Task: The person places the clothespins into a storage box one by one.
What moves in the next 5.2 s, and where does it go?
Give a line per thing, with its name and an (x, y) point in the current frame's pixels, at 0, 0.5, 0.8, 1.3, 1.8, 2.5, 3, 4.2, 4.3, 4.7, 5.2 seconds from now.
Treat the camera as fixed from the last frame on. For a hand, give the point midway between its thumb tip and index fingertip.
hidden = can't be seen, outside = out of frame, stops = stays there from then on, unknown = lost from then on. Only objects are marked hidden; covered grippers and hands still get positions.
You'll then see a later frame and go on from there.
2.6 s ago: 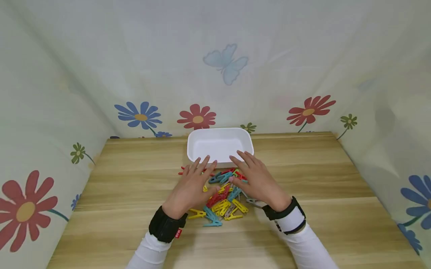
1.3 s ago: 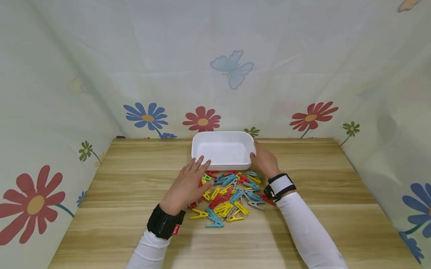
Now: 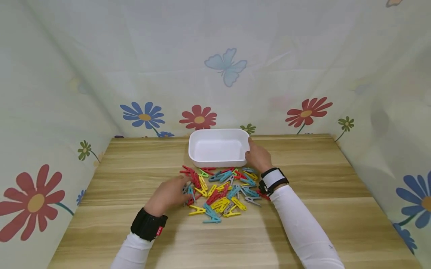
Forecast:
blue clothespin: (190, 191) (190, 195) (191, 182) (205, 151) (211, 146) (220, 156) stops
gray clothespin: hidden hidden hidden (185, 193) (185, 193) (185, 193) hidden (190, 194) (193, 190) (201, 172) (212, 149)
left hand: (197, 187) (197, 192) (199, 180) (211, 150) (217, 143) (206, 154) (202, 182) (200, 191) (201, 189) (206, 168) (217, 149)

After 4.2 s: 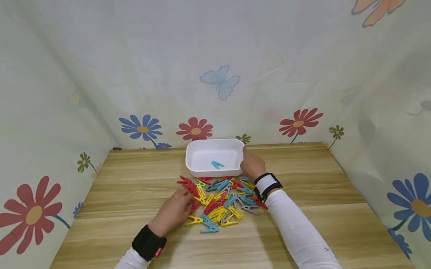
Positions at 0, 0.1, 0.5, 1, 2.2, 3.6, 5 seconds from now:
gray clothespin: (188, 203) (190, 199) (198, 180) (209, 158) hidden hidden hidden
red clothespin: (195, 207) (195, 207) (195, 207) (195, 207) (195, 207) (199, 213) (208, 152)
left hand: (197, 201) (198, 199) (203, 177) (213, 158) (220, 157) (205, 210) (212, 155)

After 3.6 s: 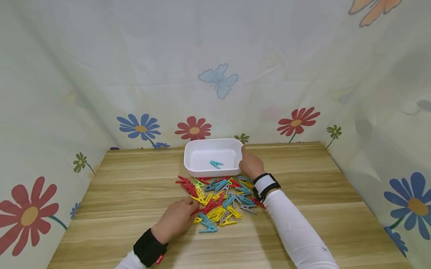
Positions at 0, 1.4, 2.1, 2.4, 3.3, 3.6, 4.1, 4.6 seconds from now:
red clothespin: (197, 211) (207, 151) hidden hidden (203, 158) stops
left hand: (203, 209) (210, 154) (217, 148) (217, 149) (203, 191) (201, 206) (200, 220) (197, 216)

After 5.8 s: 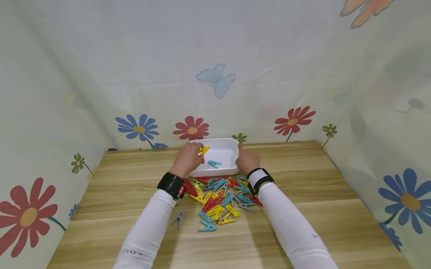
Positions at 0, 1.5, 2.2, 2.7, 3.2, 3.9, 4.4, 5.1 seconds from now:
yellow clothespin: (204, 151) (215, 153) stops
gray clothespin: (177, 220) (177, 220) (182, 213) (181, 212) (182, 209) (186, 188) (197, 157) (204, 151)
left hand: (207, 152) (195, 185) (189, 212) (188, 211) (188, 208) (194, 186) (205, 157) (209, 148)

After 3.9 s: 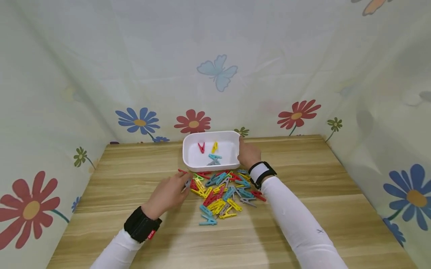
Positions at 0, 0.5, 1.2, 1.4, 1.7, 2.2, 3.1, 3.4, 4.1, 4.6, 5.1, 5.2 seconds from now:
gray clothespin: (187, 184) (198, 152) (205, 146) (204, 158) stops
blue clothespin: (205, 211) (205, 211) (205, 211) (205, 211) (205, 211) (205, 211) (205, 212) (204, 210) (201, 178) (199, 154) (202, 148) (203, 148)
left hand: (196, 182) (206, 152) (210, 143) (209, 141) (205, 141) (199, 162) (214, 221) (215, 218) (207, 205) (203, 160) (207, 147) (207, 146)

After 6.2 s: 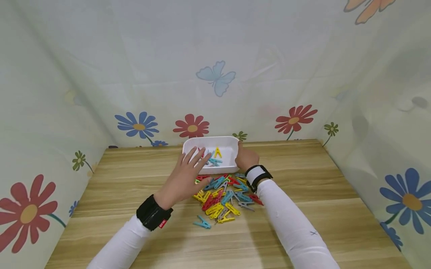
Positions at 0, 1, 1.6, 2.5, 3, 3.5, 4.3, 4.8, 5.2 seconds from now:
blue clothespin: (203, 223) (205, 221) (200, 218) hidden hidden (206, 150) (207, 159) stops

